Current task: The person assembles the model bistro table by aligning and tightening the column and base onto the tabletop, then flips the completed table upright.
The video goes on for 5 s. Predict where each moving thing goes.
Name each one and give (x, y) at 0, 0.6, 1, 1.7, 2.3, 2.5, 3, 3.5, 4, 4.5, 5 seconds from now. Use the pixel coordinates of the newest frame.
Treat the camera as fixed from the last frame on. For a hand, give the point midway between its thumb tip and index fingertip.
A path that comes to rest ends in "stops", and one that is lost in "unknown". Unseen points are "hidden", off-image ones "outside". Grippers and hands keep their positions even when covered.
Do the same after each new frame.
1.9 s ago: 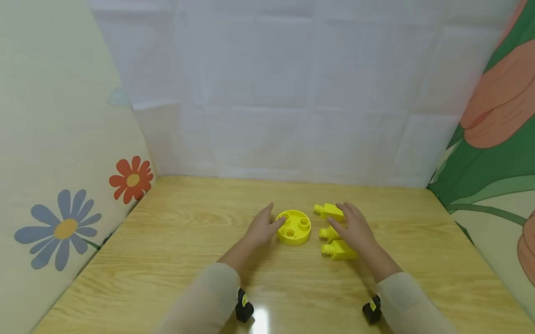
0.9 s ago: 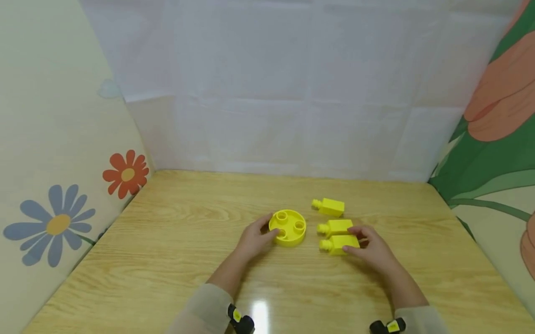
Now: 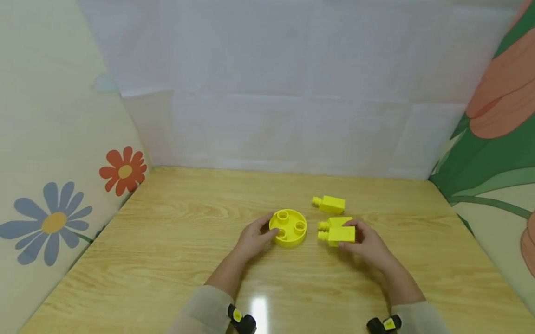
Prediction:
yellow square leg with threaded tip: (338, 236) (315, 214) (304, 214) (299, 216) (300, 216) (302, 215) (304, 215) (306, 217) (306, 219) (306, 220) (304, 224)
right hand: (322, 233) (295, 206) (282, 206) (281, 205) (281, 204) (284, 204) (288, 204) (289, 208) (294, 211) (295, 214) (287, 217)

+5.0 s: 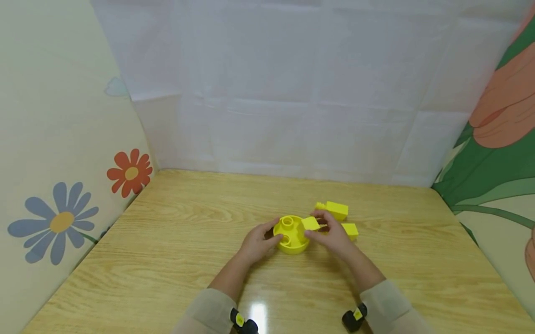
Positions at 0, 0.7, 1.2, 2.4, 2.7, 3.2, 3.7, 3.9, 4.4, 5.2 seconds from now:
right hand: (290, 221) (291, 221) (284, 219) (285, 213) (284, 212) (292, 212) (293, 214) (295, 216) stops

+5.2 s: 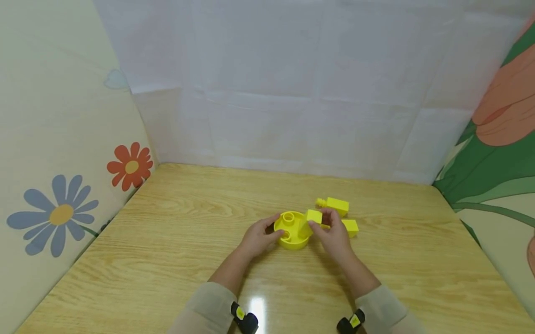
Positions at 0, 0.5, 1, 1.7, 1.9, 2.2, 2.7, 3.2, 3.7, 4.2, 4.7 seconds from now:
yellow square leg with threaded tip: (311, 222) (309, 224) (309, 225) (304, 222) (300, 223) (294, 226) (292, 225) (289, 225) (284, 222) stops
yellow square leg with threaded tip: (348, 227) (348, 227) (348, 227) (345, 228) (344, 228) (343, 228) (340, 224) (340, 220) (329, 218) (319, 218) (309, 223)
left hand: (265, 221) (261, 218) (278, 214) (291, 217) (284, 220) (275, 219) (281, 220) (275, 217) (267, 218) (263, 215) (263, 214)
right hand: (296, 215) (298, 218) (329, 213) (327, 222) (327, 223) (327, 225) (323, 223) (324, 214) (312, 212) (298, 210) (287, 216)

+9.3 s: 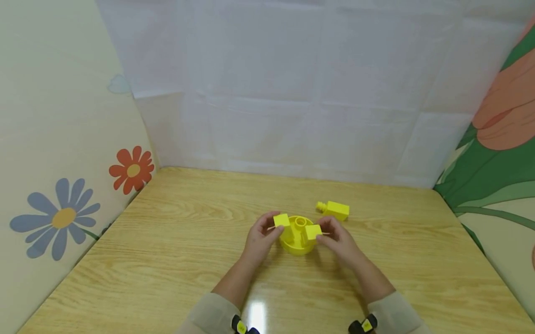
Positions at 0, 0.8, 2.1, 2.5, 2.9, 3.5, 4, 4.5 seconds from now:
right hand: (299, 229) (287, 226) (286, 219) (285, 217) (289, 217) (296, 218) (296, 219) (304, 220)

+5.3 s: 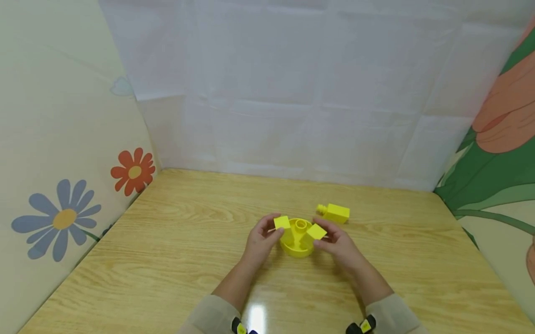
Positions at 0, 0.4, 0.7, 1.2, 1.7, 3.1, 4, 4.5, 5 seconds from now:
round yellow tabletop with three sockets: hidden (298, 237) (298, 237) (297, 238) (294, 232) (293, 227) (295, 234) stops
yellow square leg with threaded tip: hidden (284, 228) (284, 228) (283, 227) (280, 219) (278, 217) (288, 209) (289, 209) (294, 211)
yellow square leg with threaded tip: hidden (314, 236) (314, 236) (312, 235) (305, 232) (304, 232) (283, 231) stops

